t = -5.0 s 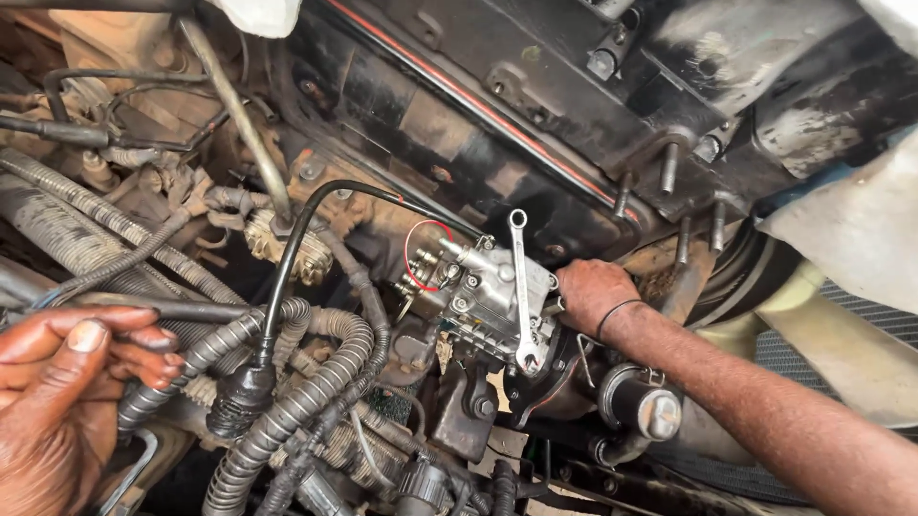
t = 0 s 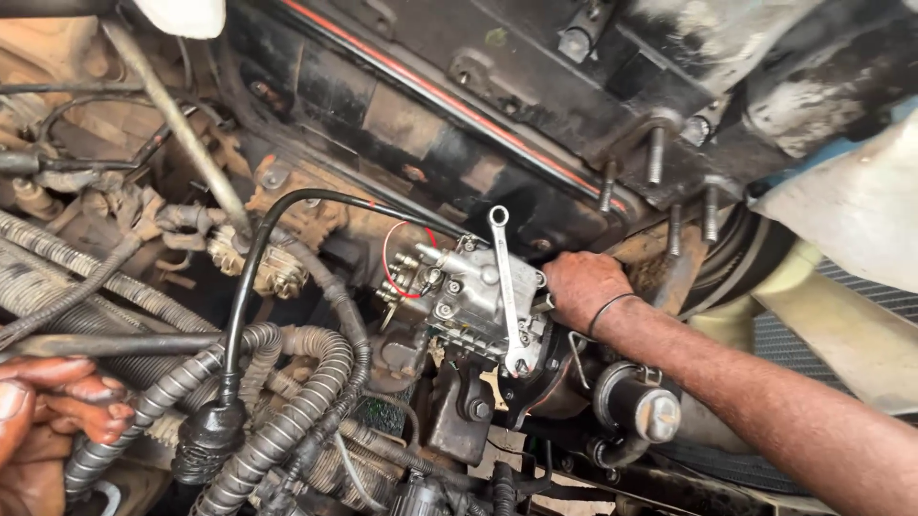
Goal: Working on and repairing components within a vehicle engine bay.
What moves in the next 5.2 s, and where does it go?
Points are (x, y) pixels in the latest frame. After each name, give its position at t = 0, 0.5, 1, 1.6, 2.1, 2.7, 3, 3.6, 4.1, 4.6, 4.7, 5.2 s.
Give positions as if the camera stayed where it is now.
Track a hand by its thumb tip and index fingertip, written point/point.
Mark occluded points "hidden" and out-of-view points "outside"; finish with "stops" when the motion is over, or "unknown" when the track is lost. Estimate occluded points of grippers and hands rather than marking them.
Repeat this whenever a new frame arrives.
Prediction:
silver combination wrench: (506, 288) (506, 288) (506, 288) (506, 288) (506, 288) (506, 288) (517, 280) (674, 385) (598, 330) (576, 338) (570, 350) (530, 418)
right hand: (557, 300)/(562, 289) (559, 297)/(567, 287) (550, 296)/(560, 285) (551, 297)/(561, 285) (554, 293)/(564, 286) (608, 329)/(619, 310) (504, 340)/(557, 317) (759, 391)/(760, 386) (621, 302)/(620, 277) (607, 297)/(609, 271) (590, 336)/(592, 325) (458, 483)/outside

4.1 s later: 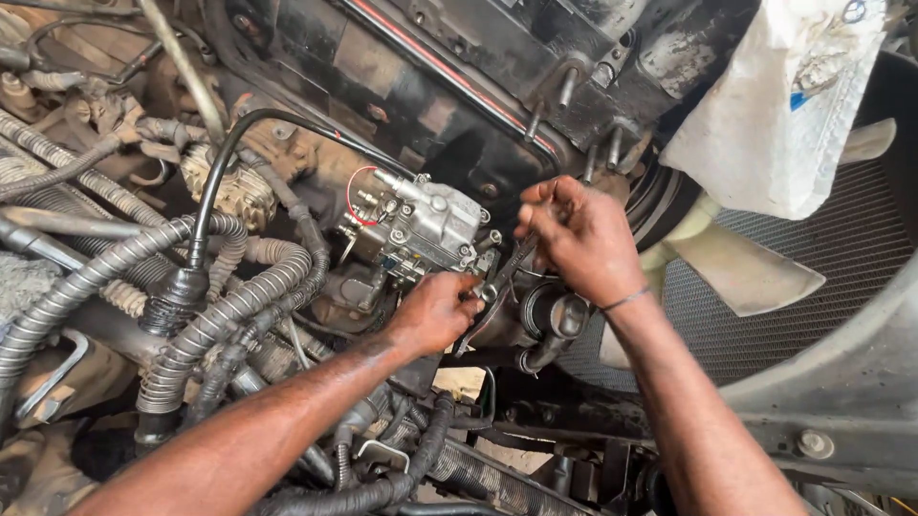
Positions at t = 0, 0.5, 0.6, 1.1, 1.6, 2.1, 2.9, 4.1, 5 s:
silver combination wrench: (516, 255) (500, 267) (493, 274) (463, 339) (483, 271) (474, 329) (489, 296) hidden (483, 324)
left hand: (478, 300)/(484, 273) (479, 325)/(484, 292) (480, 325)/(485, 297) (483, 294)/(476, 308) (480, 295)/(474, 306) (488, 290)/(474, 309) (484, 290)/(472, 308) (478, 290)/(472, 307) (489, 300)/(470, 321)
right hand: (523, 217)/(525, 199) (516, 217)/(519, 198) (499, 244)/(503, 239) (392, 378)/(414, 411) (492, 255)/(493, 279) (413, 376)/(445, 395) (502, 282)/(507, 324) (478, 284)/(486, 321) (414, 343)/(424, 332)

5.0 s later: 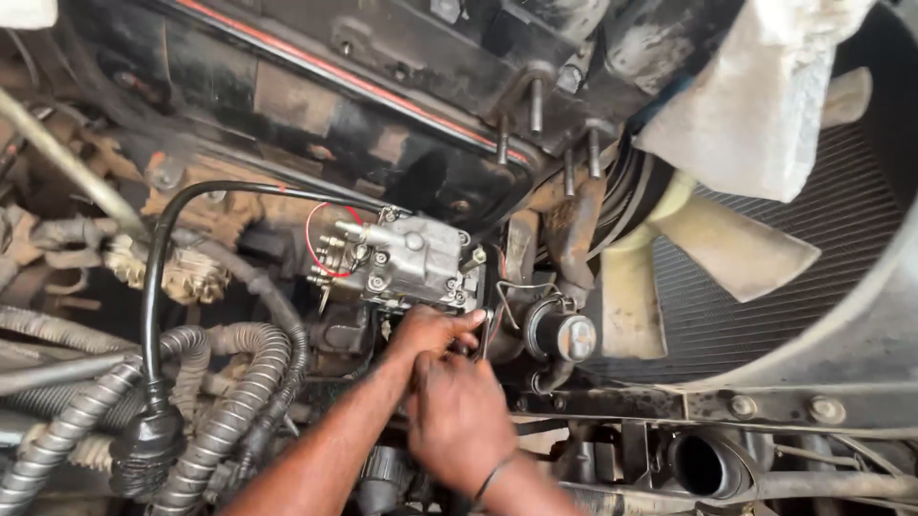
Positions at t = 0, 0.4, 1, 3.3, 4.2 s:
left hand: (482, 312)/(468, 336) (498, 312)/(462, 344) (491, 346)/(476, 356) (498, 373)/(475, 357) (440, 328)/(445, 336)
right hand: (419, 392)/(426, 378) (463, 374)/(470, 353) (433, 390)/(439, 370) (440, 419)/(439, 396) (481, 356)/(483, 349)

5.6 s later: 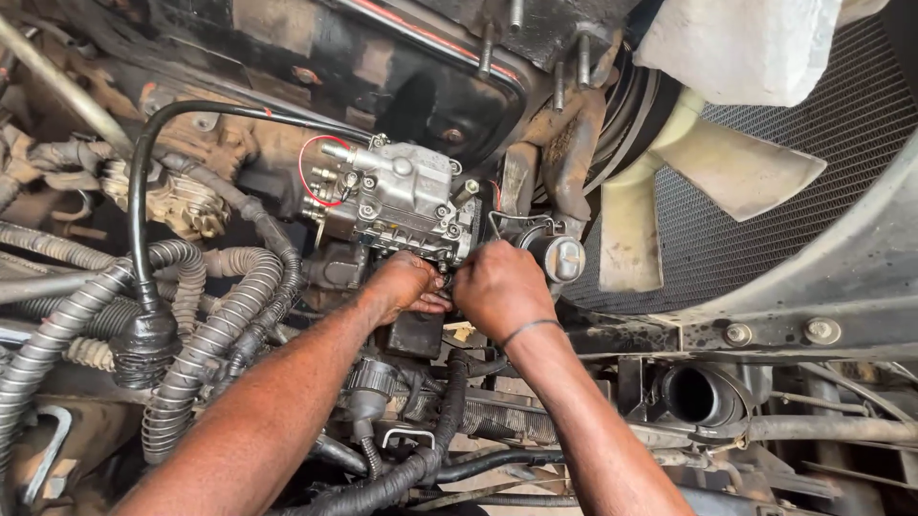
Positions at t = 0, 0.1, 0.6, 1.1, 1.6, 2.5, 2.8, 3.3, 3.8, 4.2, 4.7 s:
right hand: (466, 270)/(474, 281) (458, 267)/(475, 273) (460, 263)/(475, 260) (447, 353)/(453, 350) (456, 353)/(461, 338) (434, 303)/(461, 302) (441, 347)/(451, 339) (437, 301)/(468, 288) (452, 339)/(459, 345) (445, 283)/(449, 279) (427, 351)/(401, 350)

